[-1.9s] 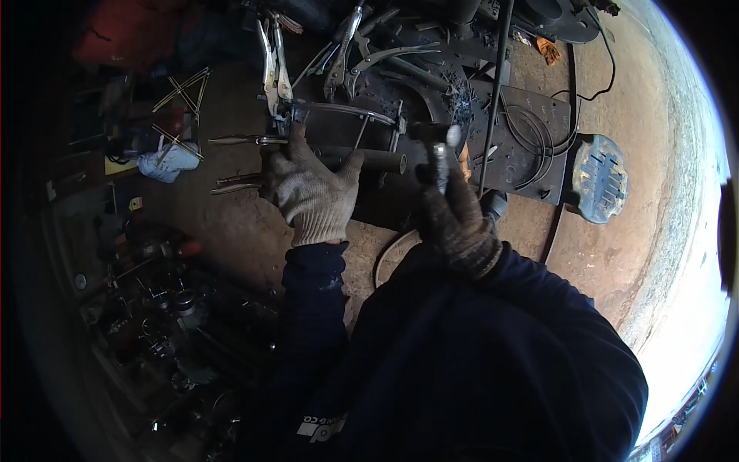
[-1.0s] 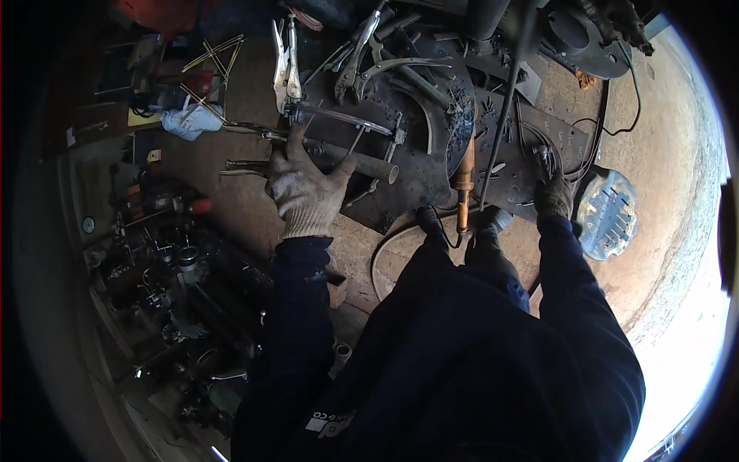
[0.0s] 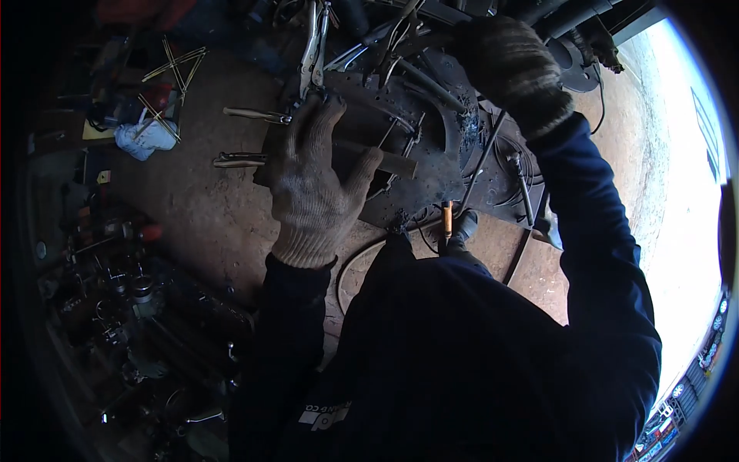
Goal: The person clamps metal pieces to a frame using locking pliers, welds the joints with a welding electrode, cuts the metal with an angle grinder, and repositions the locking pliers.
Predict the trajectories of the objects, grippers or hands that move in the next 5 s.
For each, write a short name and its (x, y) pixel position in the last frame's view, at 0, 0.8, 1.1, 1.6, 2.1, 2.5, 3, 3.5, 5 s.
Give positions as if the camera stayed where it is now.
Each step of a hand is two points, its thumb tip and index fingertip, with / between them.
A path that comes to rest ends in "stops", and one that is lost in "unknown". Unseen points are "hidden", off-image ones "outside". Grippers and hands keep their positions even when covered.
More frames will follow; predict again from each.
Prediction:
ball-peen hammer: (523, 187) hidden hidden hidden hidden hidden hidden hidden (536, 169)
dark curved-jaw locking pliers: (413, 42) (411, 26) (420, 54) (413, 66) (404, 74) (405, 71) (416, 53) (409, 57) (407, 69)
left hand: (377, 150)/(333, 102) (422, 51)/(402, 40) (422, 64)/(406, 40) (370, 101)/(362, 96) (368, 102)/(362, 100) (382, 83)/(398, 80) (401, 93)/(392, 76) (413, 84)/(391, 72) (379, 151)/(306, 121)
right hand: (459, 50)/(456, 32) (411, 22)/outside (414, 29)/(422, 1) (406, 36)/(413, 8) (401, 38)/(408, 10) (399, 37)/(405, 12) (407, 38)/(412, 14) (404, 39)/(408, 15) (510, 193)/(523, 177)

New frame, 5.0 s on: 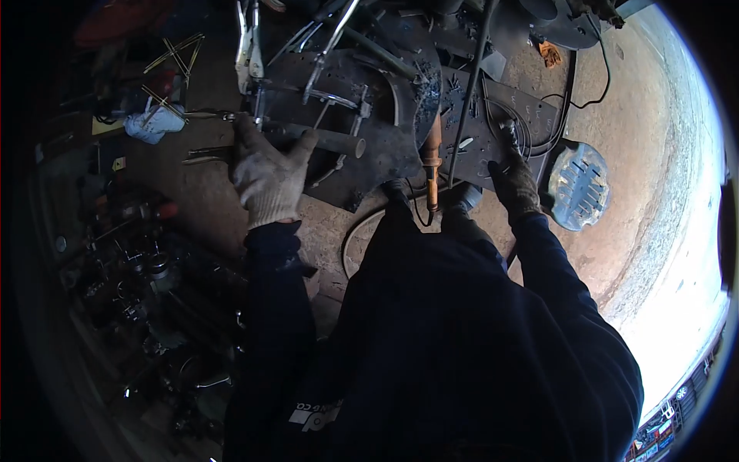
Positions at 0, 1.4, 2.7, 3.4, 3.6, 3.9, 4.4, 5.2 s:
ball-peen hammer: (512, 141) (451, 157) (345, 147) (359, 144) (347, 142) (488, 143) (508, 131) (515, 147)
right hand: (494, 166)/(511, 148) (439, 191)/(436, 158) (346, 186)/(351, 173) (355, 181)/(355, 170) (358, 179)/(360, 166) (478, 172)/(471, 155) (511, 143)/(516, 140) unknown

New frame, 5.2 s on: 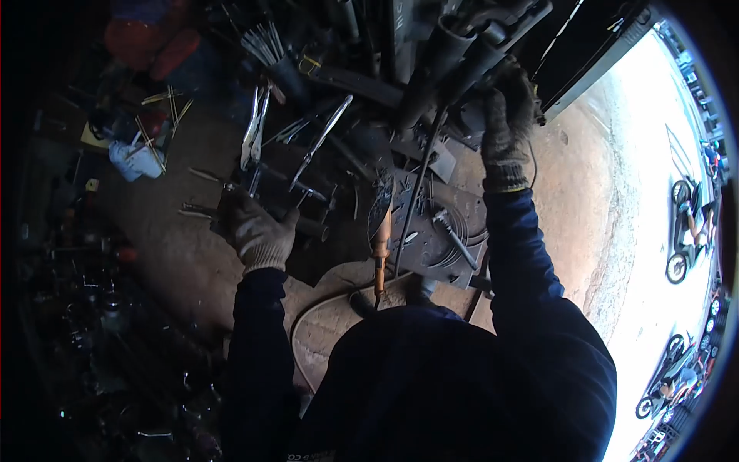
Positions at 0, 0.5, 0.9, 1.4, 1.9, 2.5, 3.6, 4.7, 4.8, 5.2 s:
welding electrode holder: (508, 37) (562, 34) (429, 231) (388, 239) (379, 236) (370, 242) (373, 243) (370, 250) (373, 241) (370, 241)
right hand: (494, 95)/(517, 75) (515, 51)/(522, 34) (417, 242)/(411, 219) (384, 261)/(384, 246) (377, 259)/(379, 244) (369, 266)/(379, 246) (371, 269)/(376, 250) (367, 261)/(362, 255) (373, 258)/(372, 241) (372, 264)/(375, 244)

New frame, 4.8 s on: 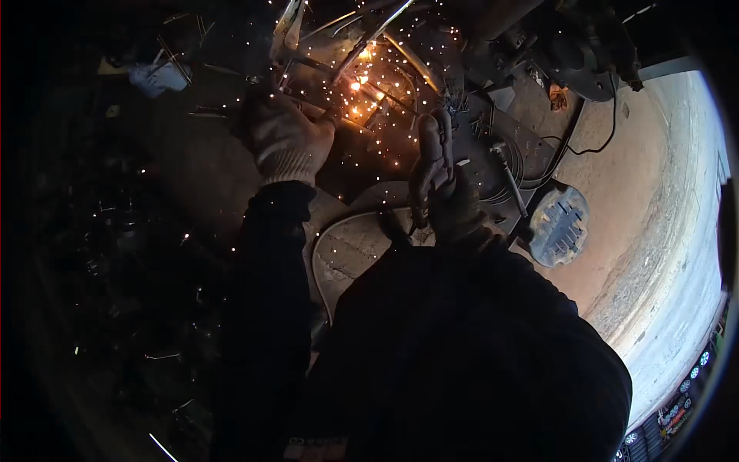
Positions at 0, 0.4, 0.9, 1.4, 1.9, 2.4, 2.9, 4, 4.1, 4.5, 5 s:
welding electrode holder: (432, 162) (427, 161) (424, 160) (428, 162) (425, 162) (423, 163) (528, 164) hidden hidden outside outside
left hand: (326, 113)/(263, 84) (336, 107)/(261, 82) (334, 111)/(263, 81) (332, 110)/(263, 78) (333, 109)/(263, 81) (336, 108)/(269, 80) (331, 109)/(257, 82) (328, 110)/(252, 84) (330, 117)/(258, 93) (334, 267)/(332, 251) (316, 287)/(317, 289)
right hand: (429, 183)/(432, 162) (425, 190)/(432, 166) (421, 187)/(420, 172) (427, 190)/(433, 166) (418, 189)/(426, 168) (426, 179)/(420, 171) (493, 190)/(505, 161) outside outside (502, 238)/(517, 232) (475, 282)/(477, 284)

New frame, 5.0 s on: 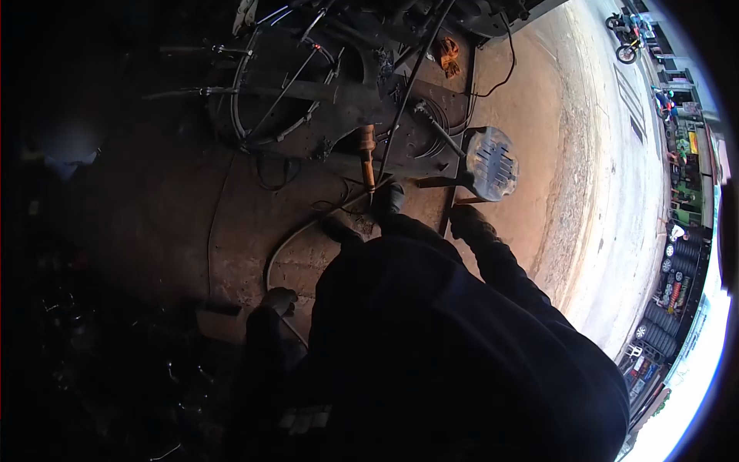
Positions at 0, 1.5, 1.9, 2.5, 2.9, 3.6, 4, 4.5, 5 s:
curved rusty metal rod: hidden hidden hidden hidden (175, 270) (105, 208) (138, 131) (180, 100) (200, 96)
left hand: (295, 297)/(296, 300) (208, 214)/(210, 210) (226, 106)/(224, 103) (207, 267)/(204, 260) (158, 281)/(168, 272) (99, 202)/(109, 199) (129, 127)/(132, 127) (179, 104)/(189, 107) (196, 101)/(203, 111)
right hand: (450, 217)/(451, 221) (399, 244)/(402, 256) (388, 250)/(386, 260) (331, 227)/(336, 234) (190, 253)/(199, 253) (132, 218)/(133, 193) (175, 176)/(193, 163) (189, 138)/(188, 138) (205, 131)/(206, 122)

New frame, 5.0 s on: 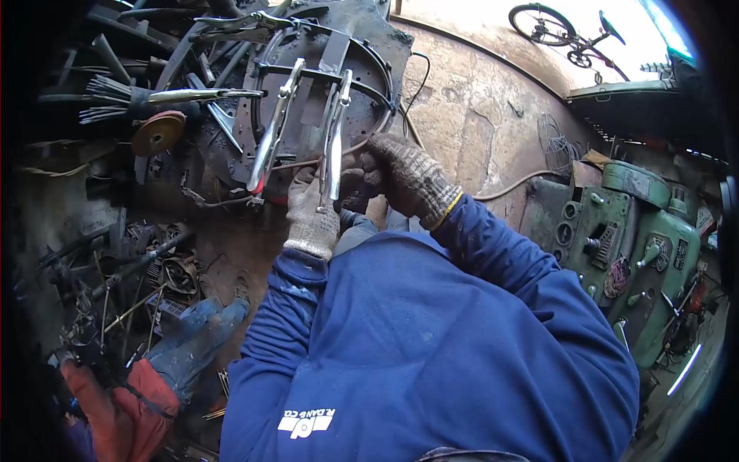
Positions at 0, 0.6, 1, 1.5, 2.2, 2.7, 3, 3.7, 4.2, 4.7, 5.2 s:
curved rusty metal rod: (320, 161) (325, 151) (314, 146) (342, 131) (332, 128) (334, 130) (324, 134) (325, 132) (336, 132) stops
left hand: (327, 160)/(340, 155) (323, 154)/(331, 143) (327, 140)/(337, 135) (335, 135)/(341, 134) (312, 138)/(326, 141) (300, 139)/(320, 146) (312, 137)/(325, 160) (309, 134)/(327, 147) (299, 150)/(315, 145) (325, 172)/(301, 140) (324, 170)/(299, 141)
right hand: (369, 146)/(356, 151) (367, 143)/(356, 152) (365, 135)/(355, 142) (376, 157)/(366, 146) (367, 124)/(358, 125) (369, 124)/(358, 125) (373, 117)/(360, 121) (375, 118)/(361, 123) (371, 127)/(358, 132) (372, 148)/(367, 123) (358, 157)/(364, 121)

